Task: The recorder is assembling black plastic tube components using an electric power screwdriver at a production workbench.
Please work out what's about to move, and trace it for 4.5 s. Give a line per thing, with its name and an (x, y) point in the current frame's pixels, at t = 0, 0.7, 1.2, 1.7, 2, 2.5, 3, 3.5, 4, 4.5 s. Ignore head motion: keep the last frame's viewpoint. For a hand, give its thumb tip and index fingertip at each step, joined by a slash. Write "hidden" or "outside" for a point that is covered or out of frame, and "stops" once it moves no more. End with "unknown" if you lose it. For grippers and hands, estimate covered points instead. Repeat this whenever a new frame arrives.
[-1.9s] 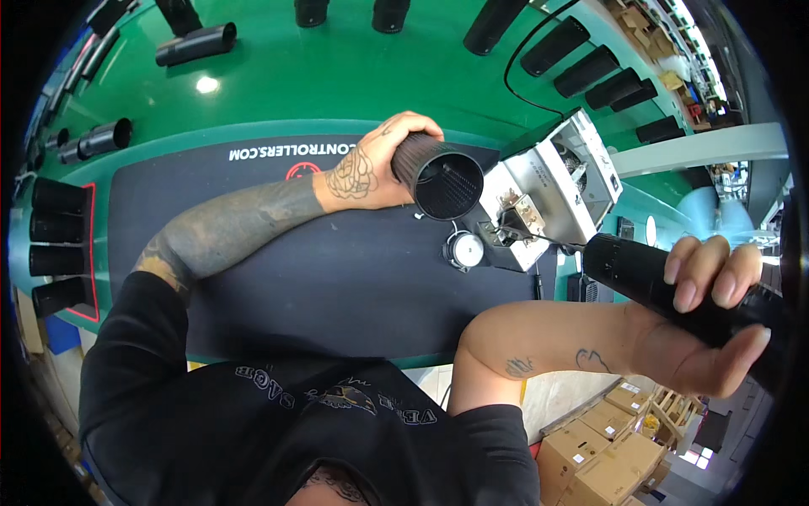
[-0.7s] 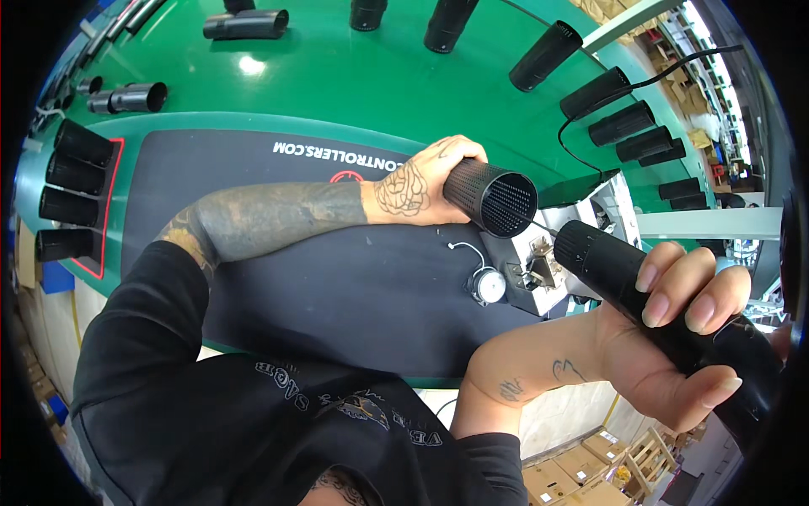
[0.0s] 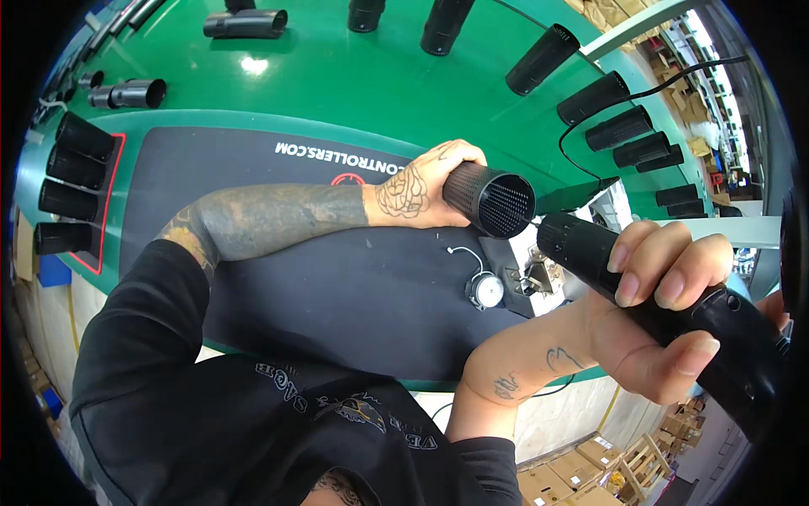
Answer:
black electric screwdriver: (651, 301) (669, 370) (666, 354) (646, 434) (645, 404) (643, 333) (641, 340) (651, 321) (664, 326) (686, 380)
black perforated plastic tube: (489, 199) (498, 206) (502, 206) (487, 211) (490, 210) (489, 202) (490, 201) (491, 199) (493, 192) (290, 56)

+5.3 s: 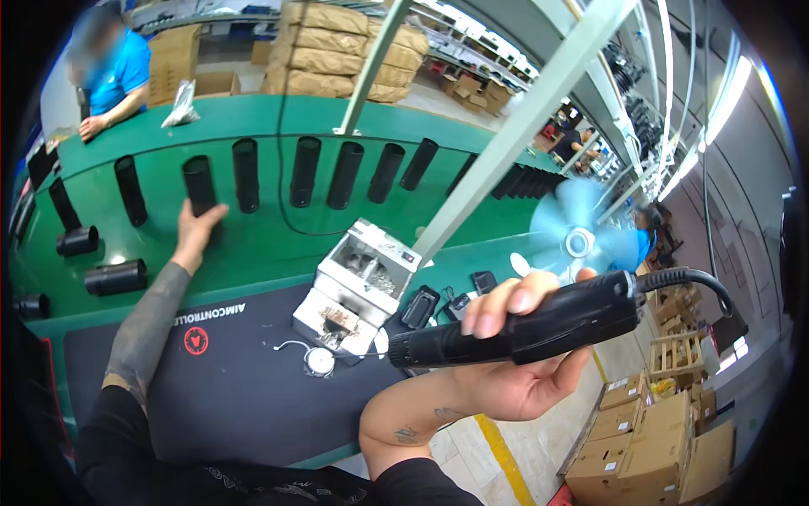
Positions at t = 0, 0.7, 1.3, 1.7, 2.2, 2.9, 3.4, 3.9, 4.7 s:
black electric screwdriver: (518, 329) (407, 318) (489, 361) (347, 311) (316, 301) (372, 311) (446, 357) (435, 321) (328, 300)
black perforated plastic tube: (200, 186) (253, 291) (253, 300) (253, 298) (255, 296) (246, 293) (249, 293) stops
left hand: (220, 209)/(204, 199) (290, 317)/(277, 276) (286, 311)/(279, 276) (286, 313)/(277, 276) (286, 313)/(277, 275) (280, 303)/(270, 270) (281, 304)/(270, 269) (284, 314)/(276, 278) (287, 314)/(277, 276)
right hand: (605, 353)/(594, 257) (487, 385)/(476, 260) (594, 395)/(592, 311) (417, 406)/(394, 327) (346, 373)/(399, 249) (450, 391)/(463, 275) (539, 425)/(539, 352) (519, 310)/(495, 265) (395, 387)/(361, 276)

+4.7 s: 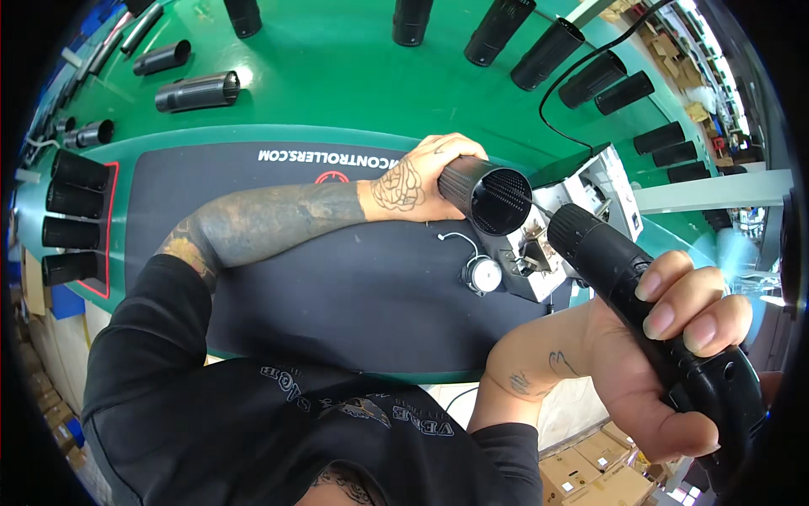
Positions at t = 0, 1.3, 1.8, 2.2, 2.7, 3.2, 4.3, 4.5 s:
black electric screwdriver: (651, 316) (663, 383) (674, 419) (661, 323) (653, 274) (680, 381) (654, 372) (652, 309)
black perforated plastic tube: (484, 195) (496, 190) (492, 200) (493, 194) (493, 186) (497, 179) (488, 201) (484, 200)
right hand: (667, 480)/(749, 395) (702, 491)/(722, 435) unknown

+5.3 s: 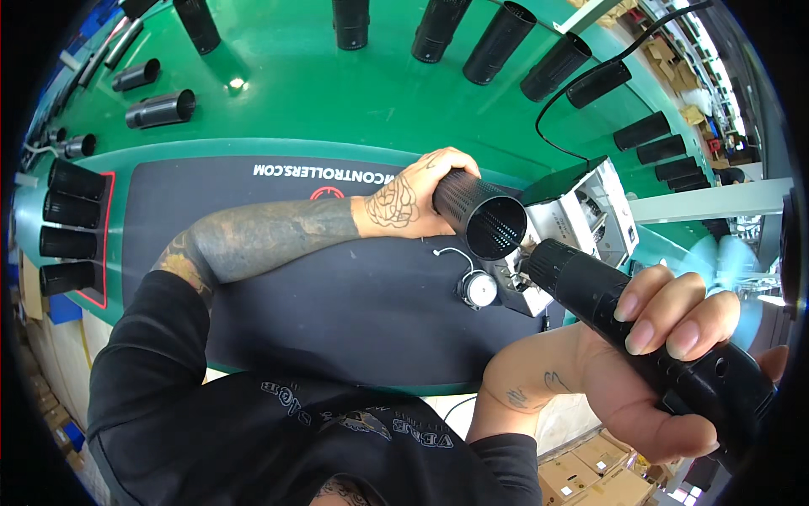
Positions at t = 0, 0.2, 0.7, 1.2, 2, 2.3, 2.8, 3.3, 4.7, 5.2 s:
black electric screwdriver: (638, 331) (632, 327) (670, 417) (670, 367) (674, 403) (677, 407) (677, 408) (657, 389) (674, 439) (674, 439)
black perforated plastic tube: (480, 214) (481, 213) (491, 185) (477, 214) (471, 212) (476, 191) (476, 201) (473, 219) (518, 161) (648, 165)
left hand: (463, 224)/(477, 174) (463, 222)/(478, 172) (468, 214)/(475, 152) (467, 225)/(472, 173) (493, 260)/(511, 190) (497, 259)/(515, 229) (494, 261)/(494, 232) (483, 241)/(501, 183) (478, 152)/(532, 123) (651, 146)/(685, 173)

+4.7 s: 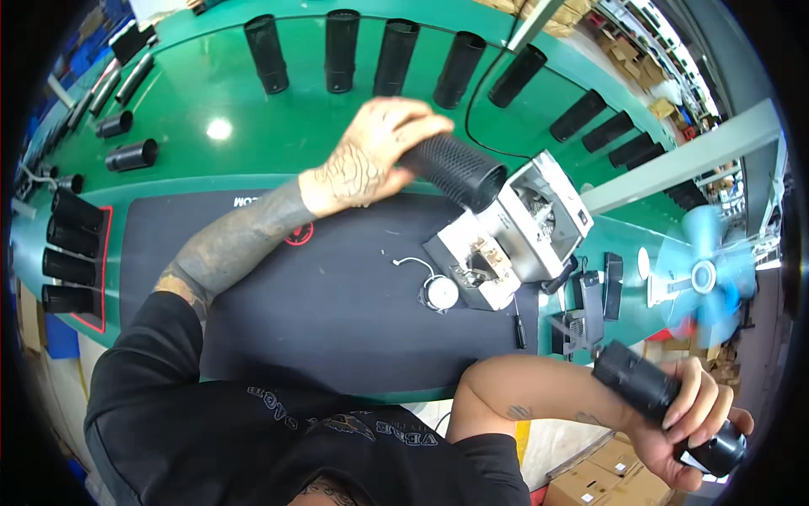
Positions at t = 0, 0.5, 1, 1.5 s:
black electric screwdriver: (664, 402) (665, 404) (657, 355) (624, 314)
black perforated plastic tube: (449, 164) (561, 134) (395, 124) (218, 118)
left hand: (416, 164)/(452, 127) (561, 116)/(601, 130) (357, 103)/(411, 92) (202, 123)/(217, 98)
right hand: (681, 485)/(742, 425) (678, 477)/(744, 422) (689, 456)/(727, 372) (724, 410)/(716, 274)

